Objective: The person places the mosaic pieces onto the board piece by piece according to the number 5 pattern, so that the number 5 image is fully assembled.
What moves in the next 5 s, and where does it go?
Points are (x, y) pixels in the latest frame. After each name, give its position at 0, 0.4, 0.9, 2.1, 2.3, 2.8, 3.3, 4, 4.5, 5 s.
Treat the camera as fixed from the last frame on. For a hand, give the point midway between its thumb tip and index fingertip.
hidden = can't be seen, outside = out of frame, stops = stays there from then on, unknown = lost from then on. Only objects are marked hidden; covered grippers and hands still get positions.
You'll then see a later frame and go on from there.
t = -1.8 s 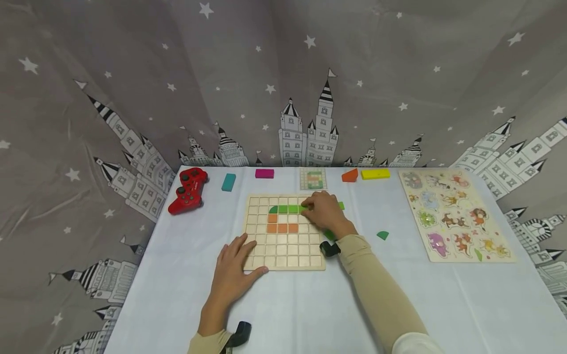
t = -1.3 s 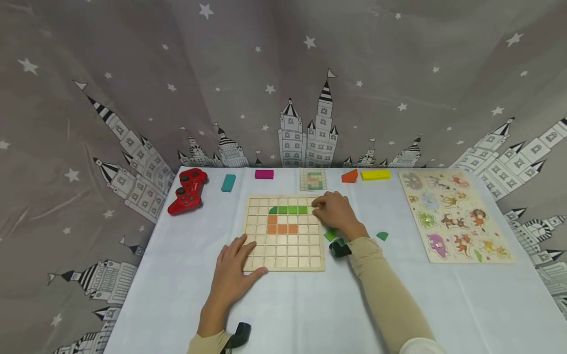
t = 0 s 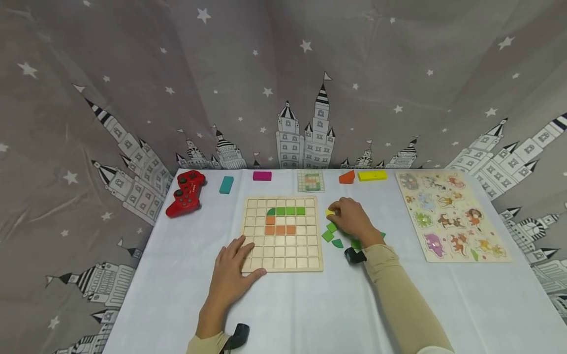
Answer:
yellow quarter-circle tile: (330, 212) (331, 211) (319, 216) (301, 230) stops
light green square tile: hidden hidden hidden (347, 229) (347, 229) (347, 228) (346, 227) (347, 226) (316, 236) (304, 241)
right hand: (318, 214) (319, 212) (308, 218) (290, 230) (292, 231) (319, 228) (338, 228) (338, 226) (306, 236) (295, 240)

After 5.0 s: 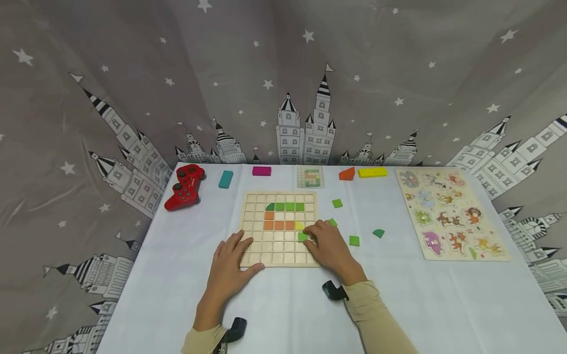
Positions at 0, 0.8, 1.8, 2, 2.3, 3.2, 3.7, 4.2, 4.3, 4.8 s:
light green square tile: (332, 222) (332, 222) (332, 222) (332, 222) (331, 222) (329, 222) (302, 244) stops
right hand: (293, 236) (291, 235) (310, 232) (322, 225) (323, 221) (318, 224) (292, 245) stops

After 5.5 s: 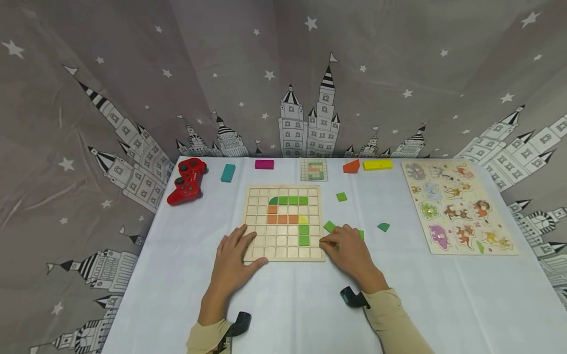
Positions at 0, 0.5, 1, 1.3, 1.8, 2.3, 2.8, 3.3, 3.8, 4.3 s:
dark green quarter-circle tile: (384, 227) (384, 226) (372, 225) (372, 225) (376, 225) (375, 231) (370, 228) (311, 251) (304, 253) (303, 252)
right hand: (309, 243) (371, 223) (371, 227) (364, 223) (361, 224) (363, 228) (356, 230) (300, 250) (292, 252) (292, 251)

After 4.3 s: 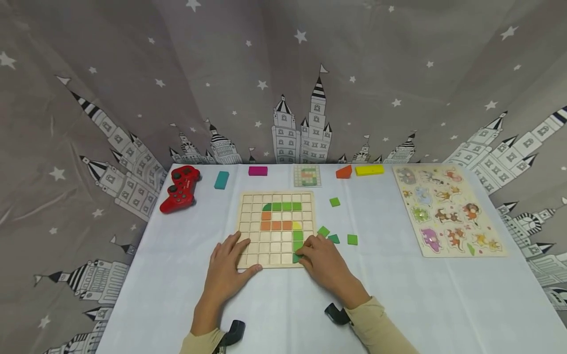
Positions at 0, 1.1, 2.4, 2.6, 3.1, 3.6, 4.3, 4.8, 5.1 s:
light green square tile: (353, 239) (353, 239) (353, 239) (352, 239) (350, 239) (350, 237) (285, 259) stops
right hand: (286, 256) (288, 257) (296, 252) (320, 242) (341, 239) (339, 239) (276, 259) stops

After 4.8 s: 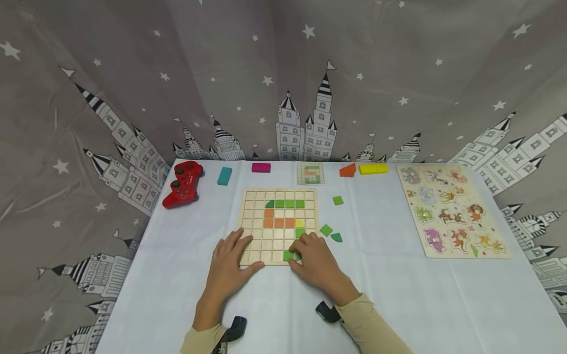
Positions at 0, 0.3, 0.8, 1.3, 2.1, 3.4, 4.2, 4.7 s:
light green square tile: (326, 230) (326, 230) (326, 230) (326, 230) (329, 228) (278, 255) stops
right hand: (281, 255) (282, 256) (287, 249) (317, 230) (317, 228) (267, 255) (278, 251) (327, 238)

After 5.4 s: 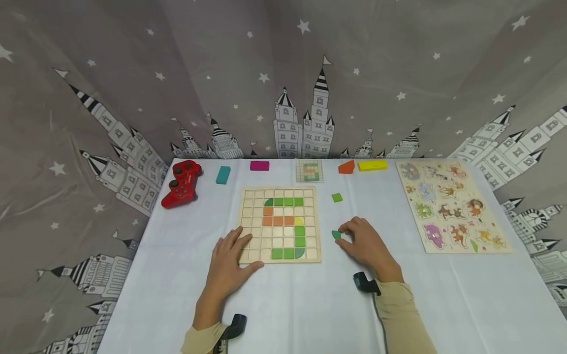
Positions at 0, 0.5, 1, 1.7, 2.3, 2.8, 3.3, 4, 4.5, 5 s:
dark green quarter-circle tile: (337, 234) (307, 237) (264, 255) stops
light green square tile: (337, 197) (337, 197) (337, 197) (337, 197) (337, 197) (337, 197) (337, 197) (337, 197) (339, 200) (316, 217)
right hand: (327, 237) (298, 239) (256, 253) (257, 254) (258, 251) (258, 252) (258, 251) (331, 194) (330, 200) (306, 217)

